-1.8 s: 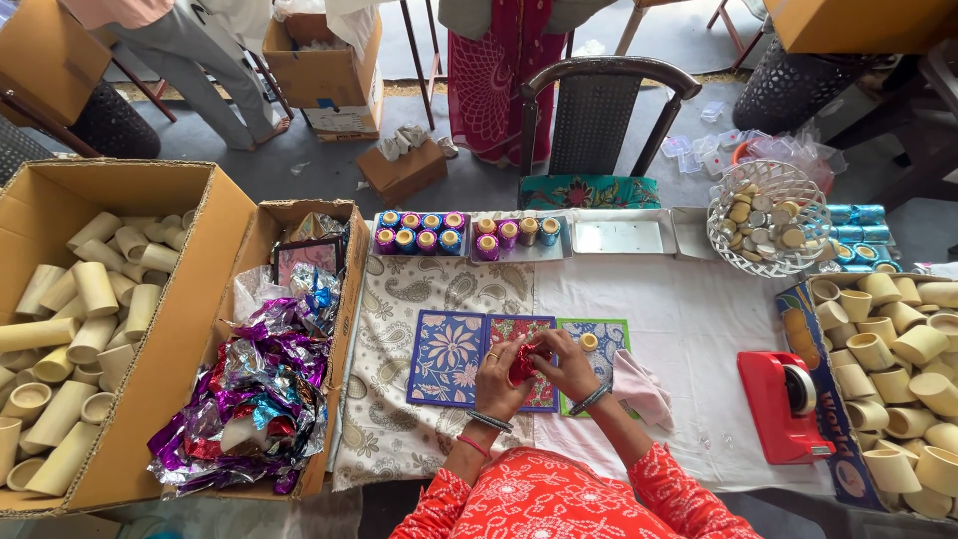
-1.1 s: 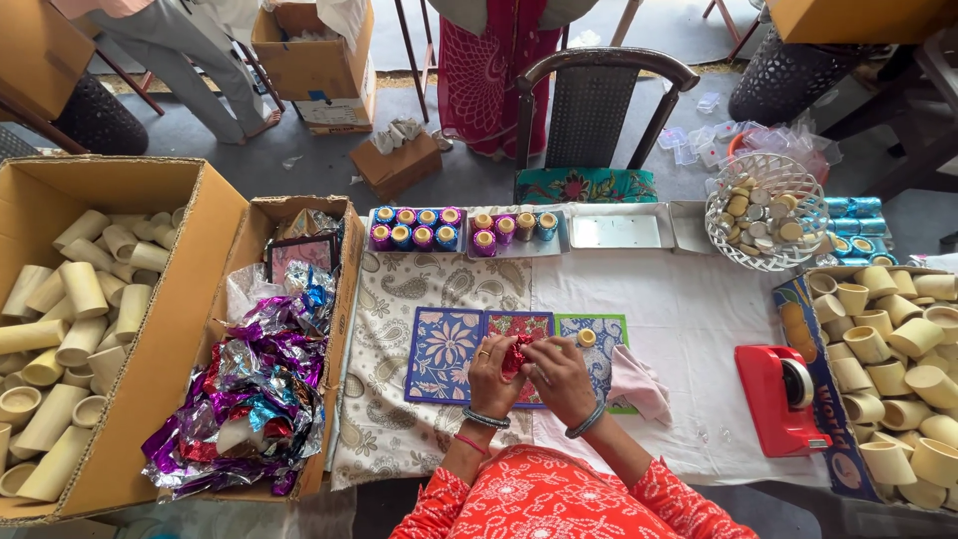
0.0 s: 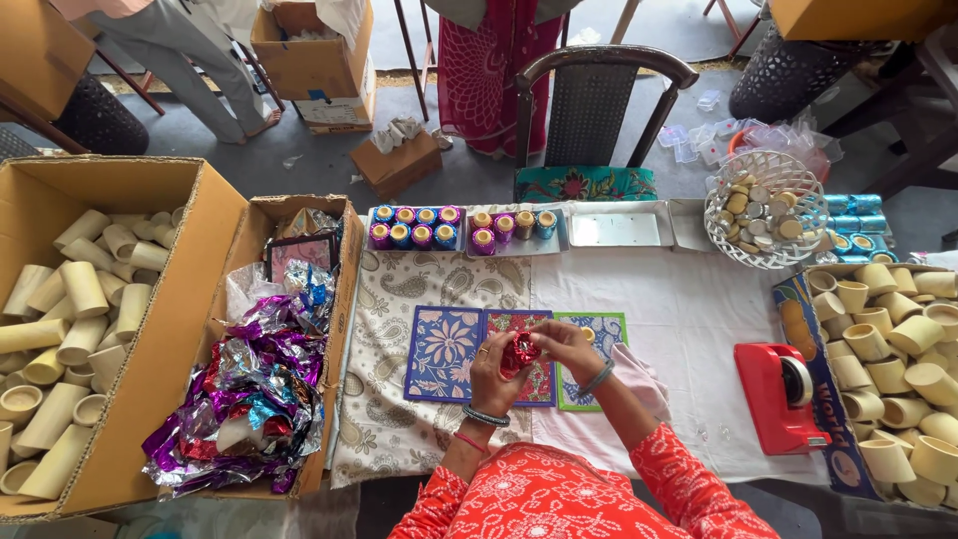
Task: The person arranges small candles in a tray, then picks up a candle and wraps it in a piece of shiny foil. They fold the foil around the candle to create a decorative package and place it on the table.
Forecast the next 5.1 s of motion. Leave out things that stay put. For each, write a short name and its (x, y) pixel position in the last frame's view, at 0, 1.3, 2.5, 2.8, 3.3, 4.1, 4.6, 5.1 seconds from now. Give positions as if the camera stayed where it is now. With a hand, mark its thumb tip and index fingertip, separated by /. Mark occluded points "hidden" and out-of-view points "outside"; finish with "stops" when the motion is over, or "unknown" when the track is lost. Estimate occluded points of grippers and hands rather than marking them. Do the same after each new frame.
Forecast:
left hand: (532, 368)/(515, 333) (533, 365)/(509, 320) (519, 357)/(512, 330) (511, 348)/(493, 320) (496, 336)/(501, 334) (499, 341)/(498, 335) (492, 335)/(506, 338) (512, 348)/(515, 347)
right hand: (534, 339)/(531, 334) (526, 344)/(522, 331) (515, 358)/(520, 350) (532, 345)/(532, 324) (528, 339)/(519, 317) (519, 360)/(515, 326) (528, 353)/(521, 323) (527, 351)/(523, 342)

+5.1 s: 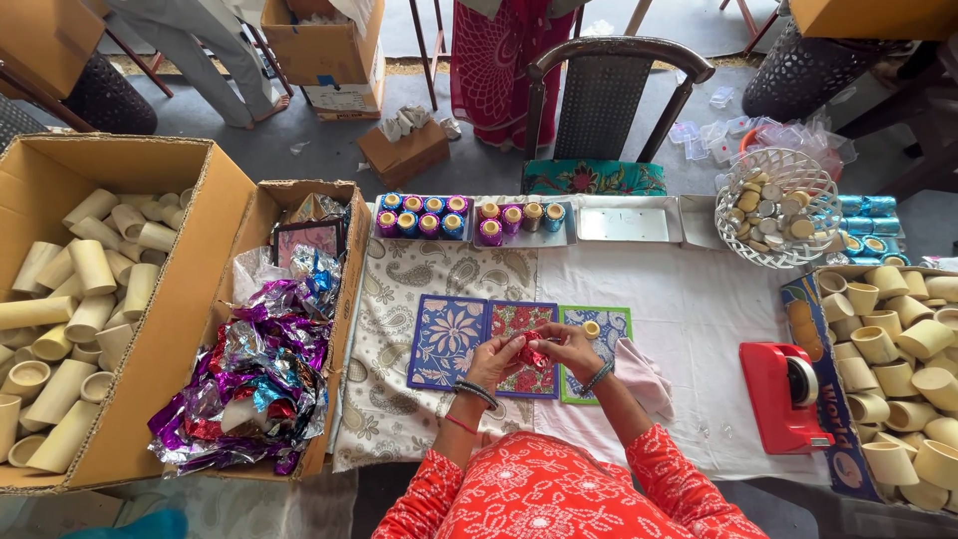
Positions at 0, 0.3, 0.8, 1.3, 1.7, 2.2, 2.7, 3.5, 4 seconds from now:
red foil-wrapped candle: (530, 350) (525, 348) (514, 338) (521, 341) (524, 341) (529, 344) (523, 343) stops
left hand: (518, 339)/(521, 339) (517, 335)/(522, 343) (496, 325)/(513, 333) (510, 328)/(521, 336) (515, 331)/(521, 340) (517, 336)/(522, 343) (513, 334)/(520, 344) stops

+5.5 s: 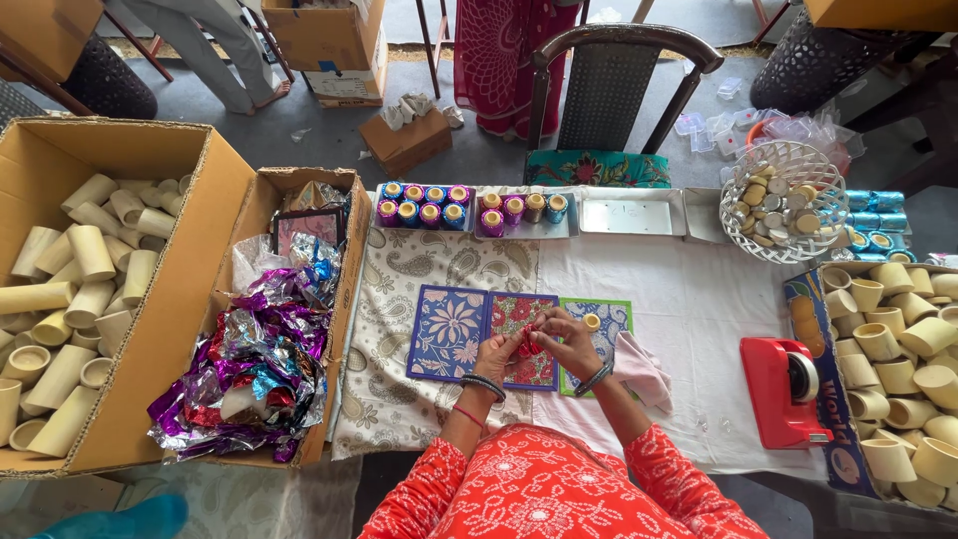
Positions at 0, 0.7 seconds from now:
right hand: (530, 336)/(533, 337) (550, 327)/(549, 319)

